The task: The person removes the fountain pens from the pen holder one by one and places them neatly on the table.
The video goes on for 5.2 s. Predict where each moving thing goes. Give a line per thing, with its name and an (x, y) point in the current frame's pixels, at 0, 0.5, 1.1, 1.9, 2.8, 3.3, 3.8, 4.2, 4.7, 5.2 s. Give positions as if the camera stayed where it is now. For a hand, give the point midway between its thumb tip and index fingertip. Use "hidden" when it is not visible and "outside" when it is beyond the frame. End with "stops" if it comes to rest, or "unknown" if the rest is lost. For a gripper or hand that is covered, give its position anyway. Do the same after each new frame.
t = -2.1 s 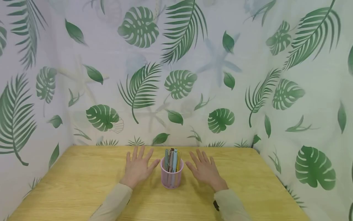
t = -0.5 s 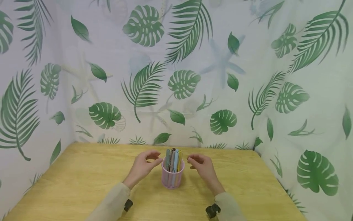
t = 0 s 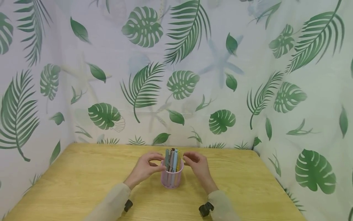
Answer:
yellow fountain pen: (178, 166) (178, 166) (178, 166) (178, 165) (182, 157) (183, 155) (185, 156) (189, 151) (190, 152) (192, 157)
right hand: (188, 151) (186, 150) (185, 149) (185, 149) (193, 140) (196, 139) (197, 139) (202, 138) (202, 136) (203, 139)

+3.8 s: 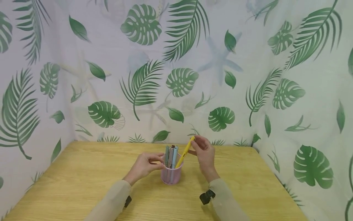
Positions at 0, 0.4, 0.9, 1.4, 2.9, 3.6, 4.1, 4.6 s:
yellow fountain pen: (185, 153) (189, 148) (190, 149) (192, 154) (198, 177) (196, 177) stops
right hand: (197, 136) (201, 135) (201, 134) (202, 137) (200, 156) (198, 159) stops

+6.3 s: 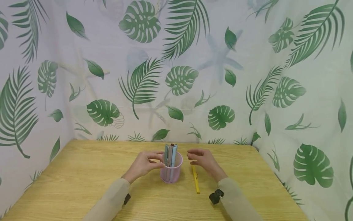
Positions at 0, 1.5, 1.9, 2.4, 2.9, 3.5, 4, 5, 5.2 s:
light blue fountain pen: (173, 163) (173, 163) (173, 164) (173, 164) (175, 161) (179, 156) (179, 156) (185, 150) (186, 152)
right hand: (193, 149) (181, 145) (181, 145) (181, 147) (185, 141) (189, 138) (189, 140) (197, 133) (197, 133)

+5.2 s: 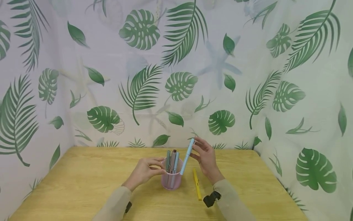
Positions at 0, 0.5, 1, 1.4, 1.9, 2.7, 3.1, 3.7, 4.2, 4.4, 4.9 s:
light blue fountain pen: (186, 157) (187, 161) (191, 163) (196, 165) (201, 170) (205, 175) (205, 176) (206, 180) stops
right hand: (197, 138) (195, 141) (197, 144) (201, 145) (204, 149) (207, 155) (207, 156) (207, 160) (205, 164) stops

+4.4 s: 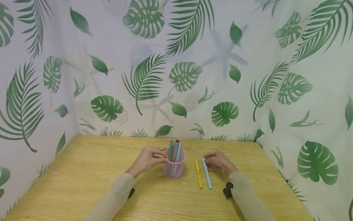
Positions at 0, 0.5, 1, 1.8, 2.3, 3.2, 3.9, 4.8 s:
right hand: (207, 155) (207, 155) (208, 155) (208, 154) (204, 151) (196, 148) (190, 144) (185, 141)

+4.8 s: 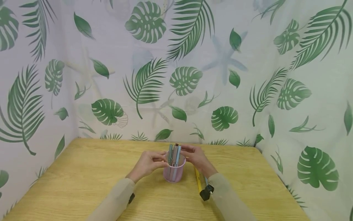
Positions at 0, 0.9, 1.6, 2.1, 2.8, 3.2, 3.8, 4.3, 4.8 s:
light blue fountain pen: (177, 162) (178, 163) (182, 157) (182, 156) (182, 156) (183, 153) (190, 147) (197, 153) (206, 163)
right hand: (184, 145) (185, 146) (190, 140) (190, 138) (190, 138) (192, 136) (199, 130) (204, 135) (210, 144)

